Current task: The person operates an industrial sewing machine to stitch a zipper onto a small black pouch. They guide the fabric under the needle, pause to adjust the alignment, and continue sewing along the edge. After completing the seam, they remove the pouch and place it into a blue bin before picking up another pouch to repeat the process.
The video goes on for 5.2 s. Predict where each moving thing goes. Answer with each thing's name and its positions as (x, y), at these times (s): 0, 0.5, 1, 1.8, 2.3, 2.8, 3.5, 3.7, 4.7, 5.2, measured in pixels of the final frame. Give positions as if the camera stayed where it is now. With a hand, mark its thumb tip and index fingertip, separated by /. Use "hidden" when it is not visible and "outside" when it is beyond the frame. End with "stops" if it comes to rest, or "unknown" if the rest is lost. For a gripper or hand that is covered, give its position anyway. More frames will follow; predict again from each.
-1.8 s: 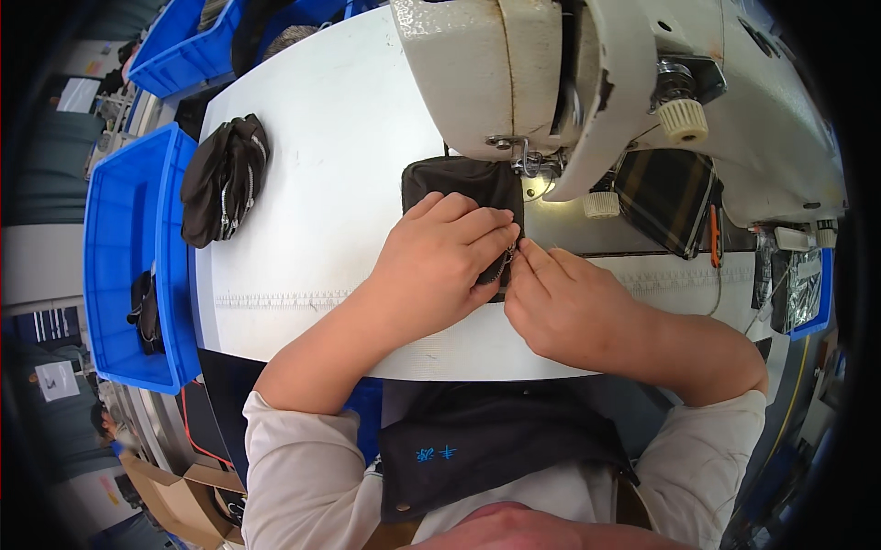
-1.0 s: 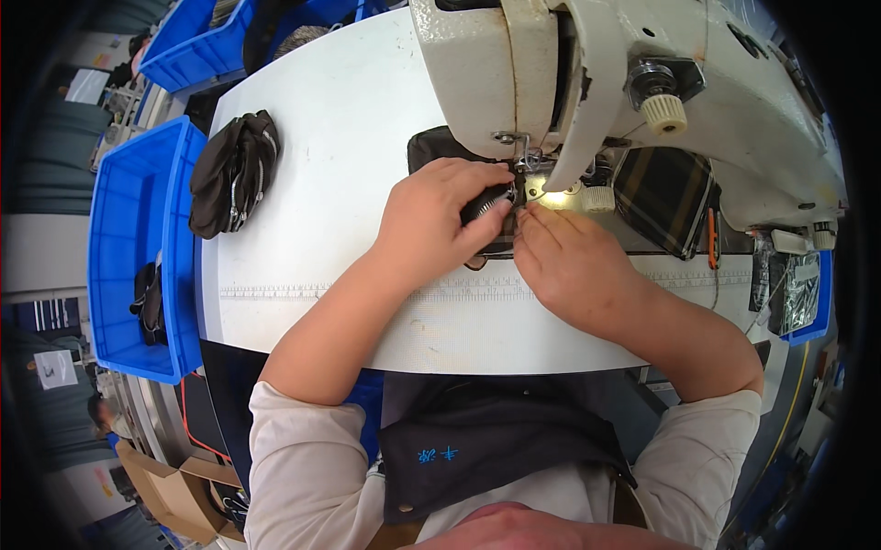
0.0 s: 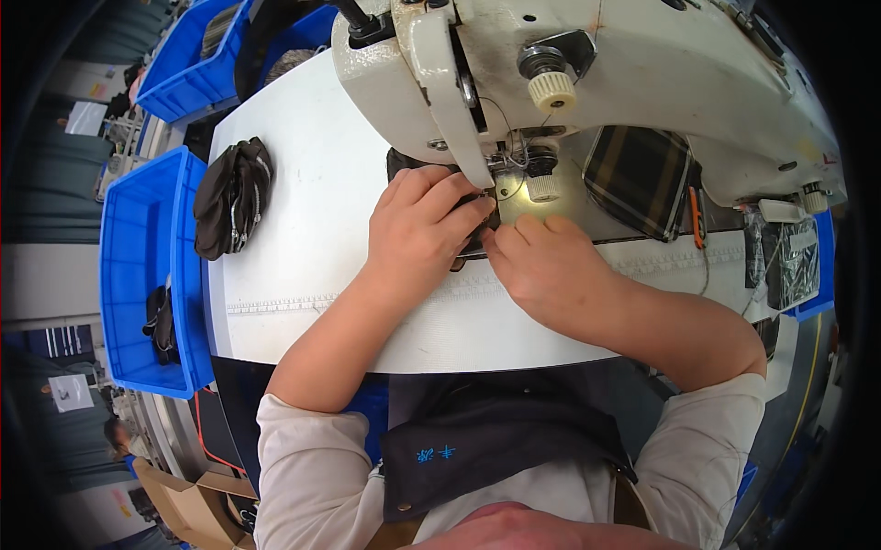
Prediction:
black zippered pouch with plaid panel: (442, 199) (443, 199) (442, 196) (442, 194) (443, 186) (436, 167) (435, 165) (433, 164) stops
left hand: (464, 225)/(482, 202) (475, 235)/(484, 213) (473, 236)/(486, 222) (465, 250)/(483, 233) (477, 250)/(489, 234) (476, 216)/(484, 201) (469, 214)/(482, 199) (471, 210)/(483, 196) (462, 209)/(462, 192) (469, 202)/(481, 185)
right hand: (515, 270)/(511, 257) (517, 276)/(513, 263) (517, 275)/(505, 256) (514, 277)/(508, 262) (527, 279)/(511, 256) (523, 247)/(512, 229) (519, 246)/(506, 228) (520, 240)/(506, 222) (516, 224)/(490, 195) (516, 229)/(492, 202)

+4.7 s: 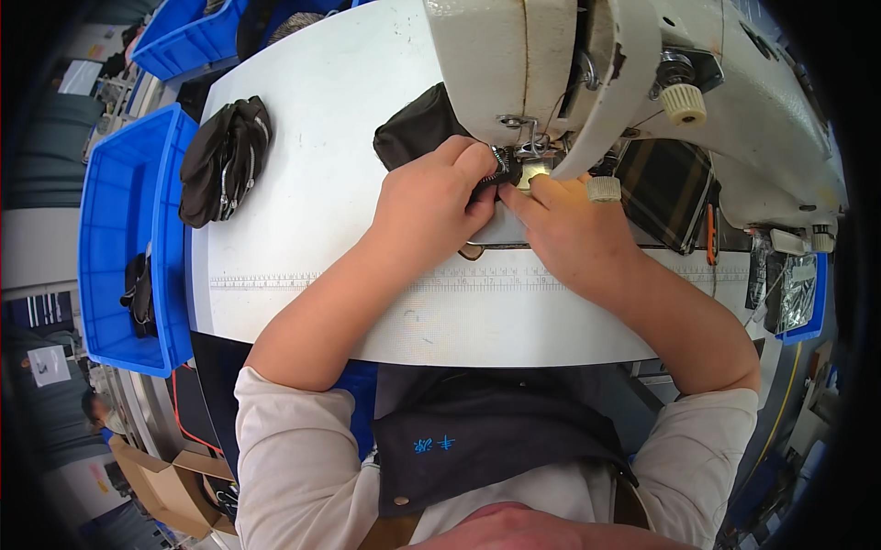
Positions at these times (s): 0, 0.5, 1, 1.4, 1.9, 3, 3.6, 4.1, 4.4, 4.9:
black zippered pouch with plaid panel: (443, 146) (449, 144) (446, 144) (447, 145) (444, 145) (439, 158) (436, 165) (443, 185) stops
left hand: (481, 193)/(483, 174) (488, 186)/(506, 170) (495, 190)/(501, 174) (490, 194)/(501, 177) (484, 197)/(503, 182) (489, 198)/(499, 188) (484, 203)/(502, 183) (497, 203)/(511, 174) (490, 229)/(513, 175) (472, 204)/(490, 183)
right hand: (535, 215)/(512, 182) (534, 220)/(512, 189) (540, 226)/(518, 197) (537, 228)/(522, 197) (537, 228)/(522, 200) (534, 232)/(501, 209) (534, 233)/(506, 210) (536, 233)/(521, 204) (529, 256)/(515, 219) (527, 252)/(514, 218)

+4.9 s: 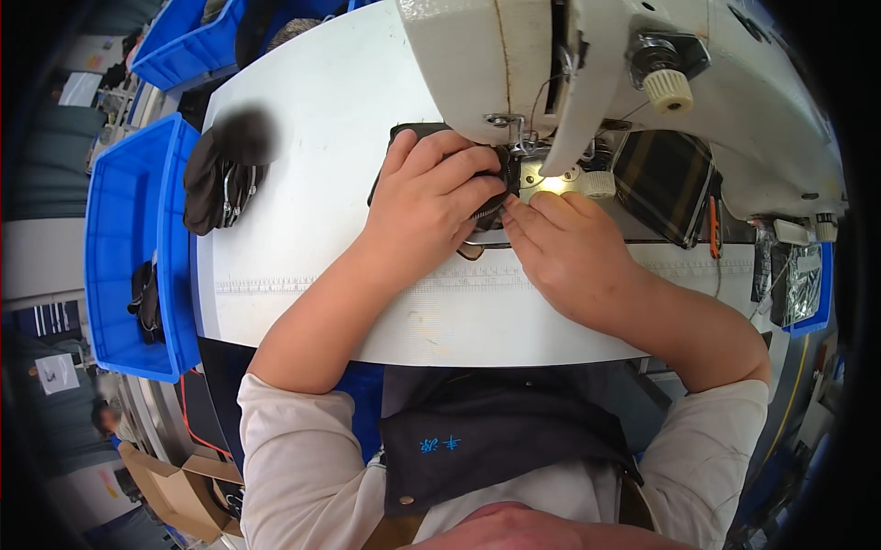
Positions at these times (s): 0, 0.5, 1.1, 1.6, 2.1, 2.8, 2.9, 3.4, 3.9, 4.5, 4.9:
left hand: (472, 204)/(489, 184) (501, 198)/(483, 182) (470, 226)/(493, 203) (428, 150)/(427, 136) (476, 220)/(479, 203) (479, 206)/(475, 195) (473, 196)/(472, 184) (486, 186)/(493, 174) (489, 227)/(505, 210) (492, 230)/(507, 215) (497, 230)/(508, 215)
right hand: (528, 251)/(514, 217) (524, 252)/(513, 228) (528, 248)/(517, 223) (531, 246)/(512, 216) (527, 244)/(510, 217) (518, 258)/(498, 226) (520, 260)/(499, 228) (520, 261)/(503, 227) (519, 284)/(507, 248) (526, 287)/(511, 251) (526, 283)/(511, 246)

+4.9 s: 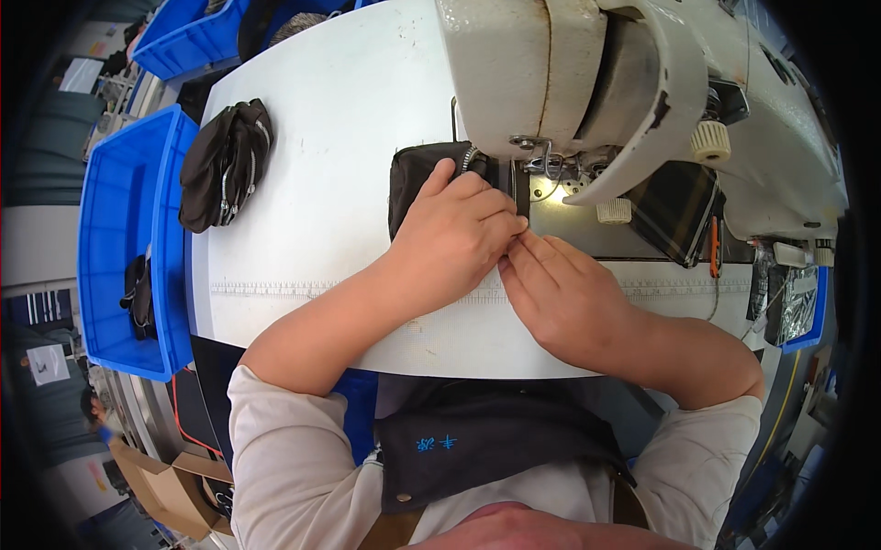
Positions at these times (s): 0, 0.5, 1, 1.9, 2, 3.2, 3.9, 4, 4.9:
left hand: (500, 241)/(512, 226) (503, 228)/(512, 214) (505, 222)/(513, 209) (496, 224)/(511, 207) (496, 223)/(511, 206) (498, 202)/(511, 186) (487, 216)/(513, 192) (489, 214)/(514, 191) (496, 202)/(504, 188)
right hand: (527, 295)/(514, 258) (529, 289)/(514, 250) (531, 281)/(518, 245) (531, 277)/(515, 240) (530, 276)/(515, 240) (533, 257)/(521, 222) (535, 257)/(527, 228) (535, 257)/(525, 226) (530, 262)/(516, 229)

